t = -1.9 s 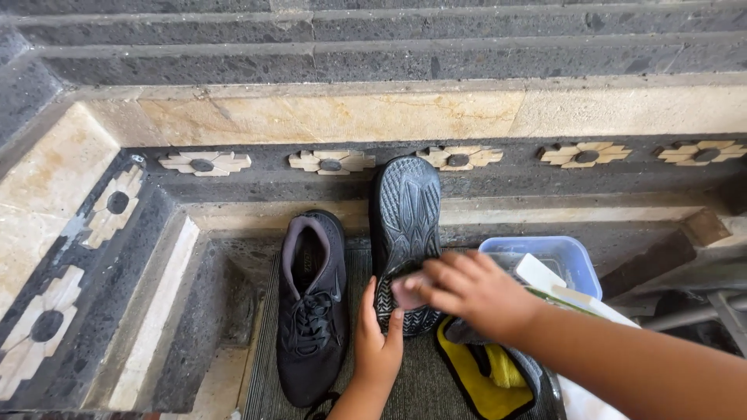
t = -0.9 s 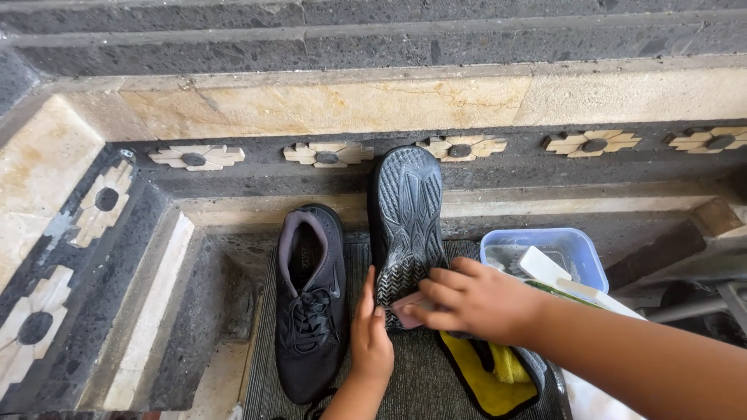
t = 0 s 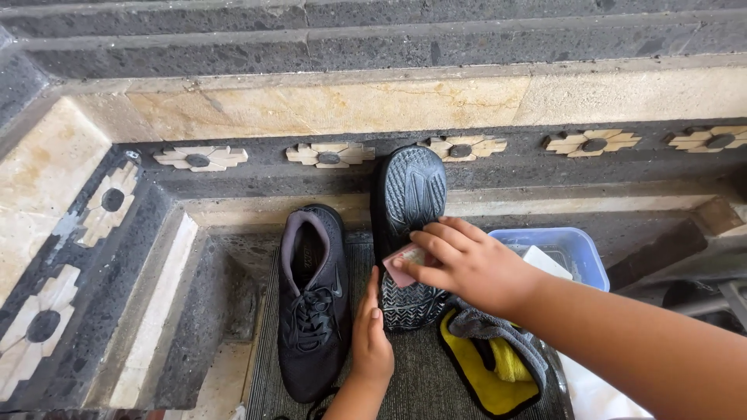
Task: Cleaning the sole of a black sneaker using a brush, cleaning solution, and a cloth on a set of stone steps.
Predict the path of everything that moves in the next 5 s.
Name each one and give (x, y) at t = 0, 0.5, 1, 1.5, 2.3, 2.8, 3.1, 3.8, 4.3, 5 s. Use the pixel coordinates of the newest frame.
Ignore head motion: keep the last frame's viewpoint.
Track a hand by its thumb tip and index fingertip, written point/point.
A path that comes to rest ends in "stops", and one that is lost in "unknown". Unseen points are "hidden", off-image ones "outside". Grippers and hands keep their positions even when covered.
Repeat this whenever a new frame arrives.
small pink scrub brush: (409, 262) (423, 240) (407, 266) (402, 282) (407, 276) (416, 319) (428, 253) (416, 269) (440, 295) (452, 278)
right hand: (445, 266)/(405, 262) (458, 257)/(401, 256) (456, 291)/(385, 292) (417, 307)/(387, 307) (463, 297)/(396, 281) (462, 327)/(408, 330) (463, 271)/(415, 252) (418, 300)/(414, 255) (418, 309)/(452, 272) (429, 293)/(464, 256)

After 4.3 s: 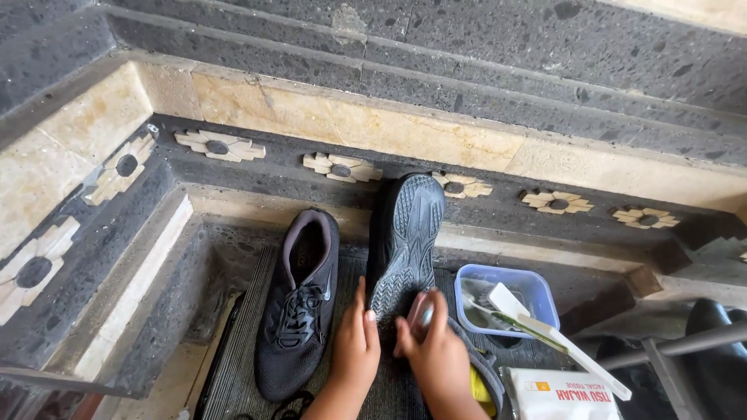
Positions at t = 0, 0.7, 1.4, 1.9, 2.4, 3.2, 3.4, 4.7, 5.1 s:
small pink scrub brush: (421, 314) (433, 301) (422, 320) (438, 246) (406, 336) (394, 318) (397, 276) (384, 319) (388, 311)
left hand: (370, 313)/(361, 281) (367, 316)/(358, 285) (364, 313)/(352, 280) (365, 314)/(355, 281) (369, 318)/(357, 282) (381, 357)/(361, 287) (392, 346)/(357, 286) (387, 332)/(368, 290) (378, 332)/(360, 288)
right hand: (399, 325)/(435, 294) (410, 312)/(447, 281) (398, 334)/(435, 295) (415, 261)/(455, 219) (394, 384)/(422, 302) (371, 348)/(408, 285) (370, 306)/(417, 244) (374, 362)/(382, 291) (372, 348)/(395, 278)

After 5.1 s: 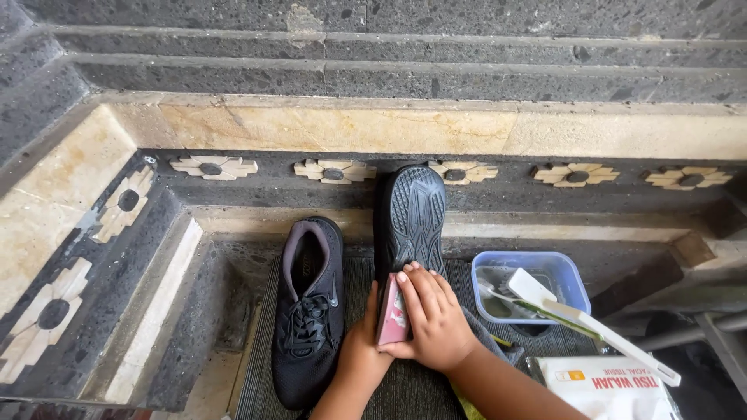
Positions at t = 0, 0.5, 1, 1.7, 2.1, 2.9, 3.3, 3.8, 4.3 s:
small pink scrub brush: (394, 312) (408, 276) (413, 291) (411, 280) (427, 287) (398, 309) (435, 279) (433, 275) (414, 303)
left hand: (396, 329)/(373, 286) (412, 341)/(377, 284) (414, 342)/(377, 286) (414, 341)/(373, 288) (410, 342)/(374, 288) (401, 346)/(371, 291) (407, 343)/(376, 290) stops
right hand: (381, 351)/(399, 277) (403, 318)/(401, 244) (406, 335)/(412, 261) (396, 319)/(411, 244) (417, 324)/(421, 253) (387, 341)/(394, 274) (416, 314)/(438, 243) (418, 317)/(437, 240) (404, 340)/(416, 270)

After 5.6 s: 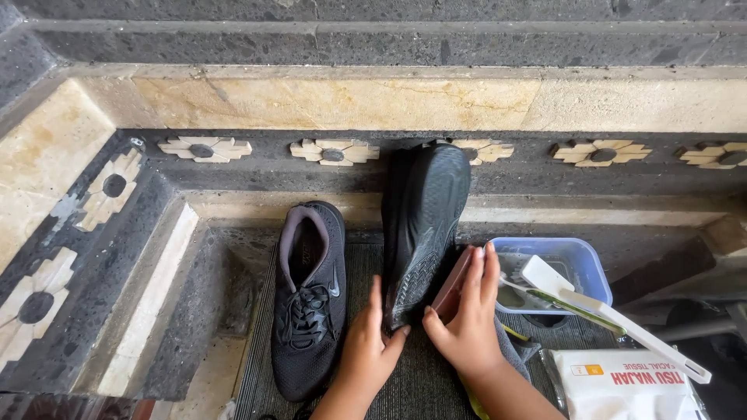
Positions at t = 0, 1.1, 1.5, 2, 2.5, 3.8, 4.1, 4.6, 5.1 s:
black sneaker without laces: (423, 233) (436, 233) (437, 230) (437, 230) (434, 229) (429, 221) (427, 221) (434, 222) (437, 221)
small pink scrub brush: (455, 283) (442, 269) (437, 264) (427, 273) (407, 321) (404, 306) (401, 307) (403, 322) (397, 323)
left hand: (406, 329)/(376, 279) (406, 326)/(395, 321) (414, 329)/(398, 324) (416, 329)/(397, 326) (403, 330)/(369, 282) (392, 318)/(376, 279) (395, 317)/(373, 279) (403, 329)/(382, 277) (420, 346)/(383, 276)
right hand: (428, 309)/(476, 251) (433, 356)/(394, 330) (440, 291)/(446, 248) (440, 299)/(424, 257) (433, 332)/(409, 314) (399, 321)/(413, 294) (398, 325)/(391, 310) (412, 329)/(408, 332) (410, 327)/(402, 334)

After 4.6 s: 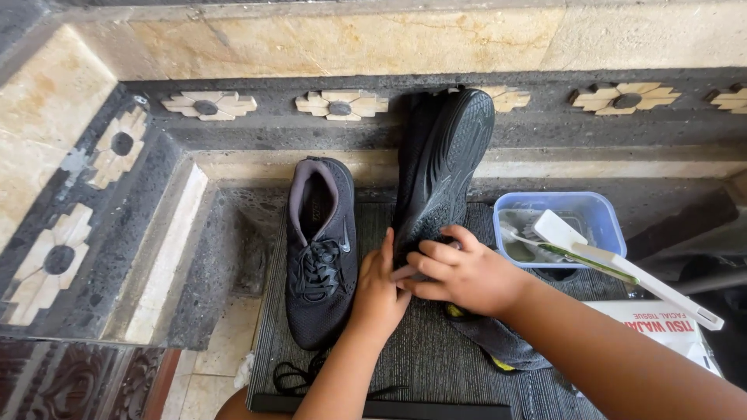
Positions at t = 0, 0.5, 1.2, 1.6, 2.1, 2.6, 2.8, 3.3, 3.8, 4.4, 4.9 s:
black sneaker without laces: (440, 175) (443, 173) (444, 176) (443, 177) (446, 173) (429, 192) (427, 190) (427, 188) (431, 186) stops
small pink scrub brush: (409, 273) (403, 274) (408, 277) (431, 265) (432, 269) (491, 223) (490, 253) (488, 277) (464, 309) (463, 270) (460, 271)
left hand: (409, 282)/(388, 231) (426, 298)/(389, 230) (438, 305)/(392, 231) (428, 303)/(398, 230) (398, 262)/(392, 228) (395, 271)/(395, 248) (398, 272)/(394, 245) (404, 275)/(389, 239) (421, 280)/(392, 240) (417, 280)/(398, 249) (418, 278)/(397, 251)
right hand: (418, 279)/(414, 283) (415, 278)/(408, 284) (418, 288)/(412, 288) (444, 268)/(433, 275) (444, 274)/(434, 279) (483, 246)/(490, 201) (481, 256)/(488, 220) (483, 283)/(489, 247) (458, 330)/(465, 291) (466, 285)/(470, 252) (462, 291)/(478, 274)

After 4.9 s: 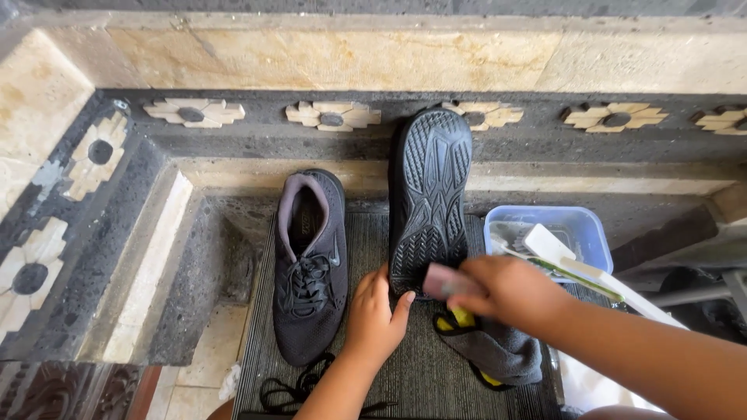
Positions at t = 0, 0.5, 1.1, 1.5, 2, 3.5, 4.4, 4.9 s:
black sneaker without laces: (428, 202) (426, 205) (403, 206) (371, 200) (426, 215) (417, 210) (413, 211) (411, 211)
small pink scrub brush: (453, 285) (480, 255) (465, 287) (440, 290) (446, 300) (436, 328) (443, 353) (443, 353)
left hand: (411, 292)/(390, 263) (408, 293)/(381, 260) (409, 298)/(379, 256) (417, 267)/(365, 235) (400, 274)/(388, 255) (408, 304)/(384, 265) (410, 314)/(398, 282) (404, 288)/(397, 263)
right hand: (455, 305)/(471, 287) (475, 270)/(486, 250) (467, 287)/(470, 242) (458, 308)/(450, 261) (450, 327)/(438, 272) (454, 344)/(428, 308) (458, 303)/(418, 281) (453, 332)/(417, 304)

